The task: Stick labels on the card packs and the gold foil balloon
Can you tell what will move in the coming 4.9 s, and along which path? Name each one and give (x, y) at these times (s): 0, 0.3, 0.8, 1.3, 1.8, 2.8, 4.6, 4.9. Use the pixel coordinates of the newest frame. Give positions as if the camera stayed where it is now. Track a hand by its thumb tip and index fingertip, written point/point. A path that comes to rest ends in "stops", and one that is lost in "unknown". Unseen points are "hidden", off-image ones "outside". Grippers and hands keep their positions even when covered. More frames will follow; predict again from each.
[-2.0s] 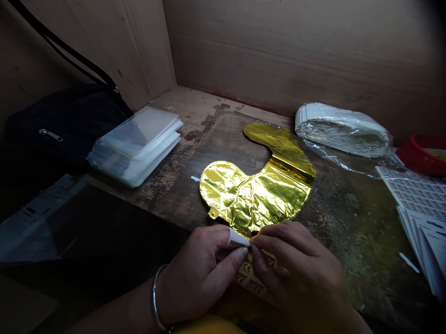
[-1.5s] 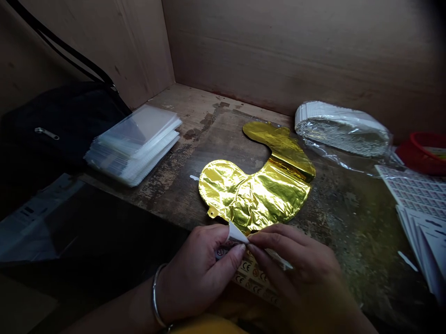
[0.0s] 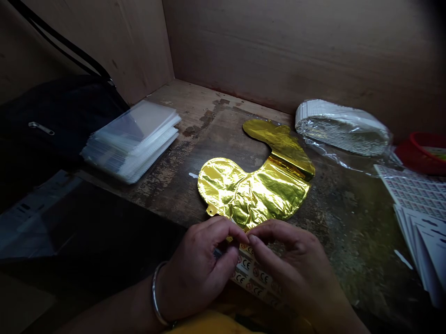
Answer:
CE sticker sheet: (254, 273) (257, 271) (256, 266) (246, 264) (251, 267) (260, 256) (217, 272) (220, 274)
small CE label: hidden hidden (249, 235) (250, 235) (251, 235) (243, 230) (261, 218) (245, 219)
left hand: (233, 250)/(248, 247) (232, 249)/(248, 248) (230, 246)/(250, 250) (232, 244)/(244, 230) (232, 249)/(250, 244) (243, 235)/(250, 243) (204, 237)/(208, 247) (215, 241)/(214, 245)
right hand: (251, 242)/(245, 244) (254, 229)/(255, 239) (261, 240)/(255, 238) (253, 241)/(248, 244) (254, 234)/(256, 246) (279, 226)/(271, 231) (264, 214)/(269, 221) (250, 213)/(254, 223)

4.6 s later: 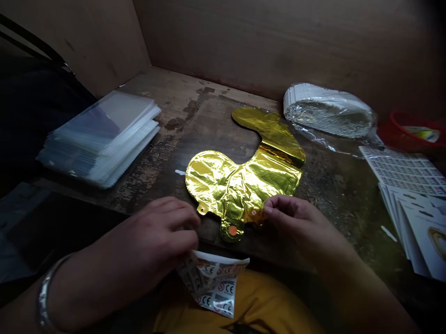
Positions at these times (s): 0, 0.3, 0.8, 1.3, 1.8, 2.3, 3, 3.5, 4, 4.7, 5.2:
CE sticker sheet: (212, 280) (216, 278) (213, 277) (212, 277) (211, 277) (211, 277) (211, 278) (210, 276) (205, 284) (217, 285) (223, 266)
small CE label: (256, 212) (239, 216) (242, 214) (230, 215) (228, 215) (229, 215) (231, 215) (229, 215) (229, 215) hidden hidden
left hand: (194, 241)/(200, 252) (209, 242)/(207, 247) (207, 247)/(203, 248) (202, 242)/(206, 245) (203, 242)/(204, 246) (205, 243)/(204, 246) (212, 248)/(206, 248) (203, 248)/(202, 247) (193, 253)/(191, 256) (215, 263)/(211, 264) (215, 245)/(215, 241)
right hand: (259, 208)/(264, 214) (244, 208)/(248, 218) (239, 207)/(245, 216) (232, 209)/(238, 217) (231, 209)/(238, 217) (229, 209)/(237, 218) (234, 212)/(239, 220) (250, 203)/(248, 199) (240, 243)/(227, 229) (250, 198)/(252, 211) (253, 186)/(255, 200)

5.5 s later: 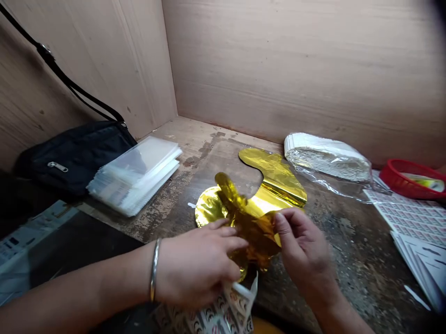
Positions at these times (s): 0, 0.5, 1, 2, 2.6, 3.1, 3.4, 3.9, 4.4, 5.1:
CE sticker sheet: (220, 313) (229, 290) (239, 274) (240, 289) (250, 293) (258, 304) (241, 305) (241, 308) (242, 311) (241, 313)
gold foil balloon: (256, 220) (266, 212) (284, 164) (273, 174) stops
left hand: (226, 288)/(227, 287) (220, 271)/(234, 272) (218, 269)/(226, 273) (237, 269)/(232, 261) (245, 283)/(252, 268) (241, 274)/(251, 278) (245, 277)/(255, 277) (248, 286)/(257, 291) (248, 286)/(259, 287) (248, 288)/(256, 296)
right hand: (274, 216)/(273, 227) (268, 235)/(266, 212) (294, 164)/(295, 167) (284, 259)/(270, 234) (278, 271)/(282, 258) (289, 272)/(289, 267) (265, 296)/(258, 282) (260, 291)/(253, 282) (259, 289)/(252, 290) (258, 296)/(251, 293)

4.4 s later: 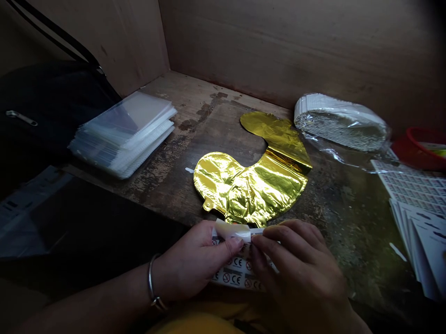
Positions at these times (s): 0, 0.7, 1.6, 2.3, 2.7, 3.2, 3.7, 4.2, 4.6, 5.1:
CE sticker sheet: (240, 262) (239, 264) (243, 259) (247, 267) (243, 260) (258, 263) (254, 275) (255, 259) (254, 265) (250, 268)
small CE label: hidden hidden hidden (256, 232) (250, 233) (242, 235) (251, 246) hidden hidden hidden
left hand: (247, 241)/(257, 242) (247, 243)/(255, 249) (244, 239)/(243, 221) (231, 243)/(249, 235) (232, 240)/(253, 247) (243, 238)/(248, 245) (246, 252)/(256, 258) (244, 256)/(257, 259) (243, 264)/(257, 265) (242, 265)/(259, 263)
right hand: (258, 244)/(251, 244) (256, 250)/(250, 247) (257, 248)/(250, 245) (258, 234)/(257, 241) (265, 244)/(260, 238) (277, 234)/(266, 229) (257, 253)/(250, 245) (268, 256)/(264, 260) (263, 253)/(254, 257) (259, 257)/(262, 261)

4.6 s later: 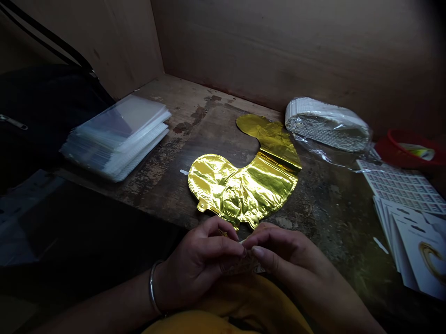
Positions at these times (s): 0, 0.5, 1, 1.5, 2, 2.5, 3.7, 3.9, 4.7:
CE sticker sheet: (245, 261) (242, 264) (245, 261) (241, 261) (238, 259) (240, 263) (231, 261) (230, 261) (229, 264)
small CE label: hidden hidden (241, 248) (242, 247) (242, 246) (239, 208) (226, 213) (227, 213) hidden
left hand: (235, 261)/(248, 261) (235, 262)/(250, 259) (231, 253)/(241, 255) (233, 254)/(242, 255) (230, 253)/(243, 247) (225, 253)/(221, 257) (219, 251)/(218, 253) (220, 250)/(218, 253) (224, 257)/(222, 254)
right hand: (253, 249)/(245, 254) (250, 253)/(253, 257) (256, 242)/(251, 248) (249, 249)/(250, 258) (249, 246)/(250, 259) (240, 206)/(247, 212) (229, 210)/(235, 215) (229, 209)/(236, 218) (237, 211)/(248, 209)

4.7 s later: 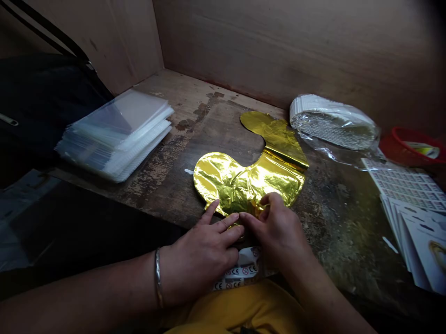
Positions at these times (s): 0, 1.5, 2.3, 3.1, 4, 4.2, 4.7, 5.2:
CE sticker sheet: (241, 269) (268, 273) hidden (244, 243) (264, 254) (272, 254) (266, 265) (257, 289)
gold foil balloon: (261, 178) (263, 176) (293, 138) (287, 126) (287, 137) stops
left hand: (235, 262)/(232, 258) (249, 275)/(240, 269) (240, 235)/(228, 234) (245, 241)/(233, 236) (251, 237)/(232, 242) (259, 250)/(256, 215) (269, 284)/(257, 273) (277, 286)/(263, 284)
right hand: (247, 212)/(258, 210) (255, 198)/(257, 209) (308, 137)/(301, 142) (291, 157)/(290, 147) (303, 243)/(292, 221) (298, 242)/(297, 233) (297, 260)/(290, 235) (286, 258)/(283, 258)

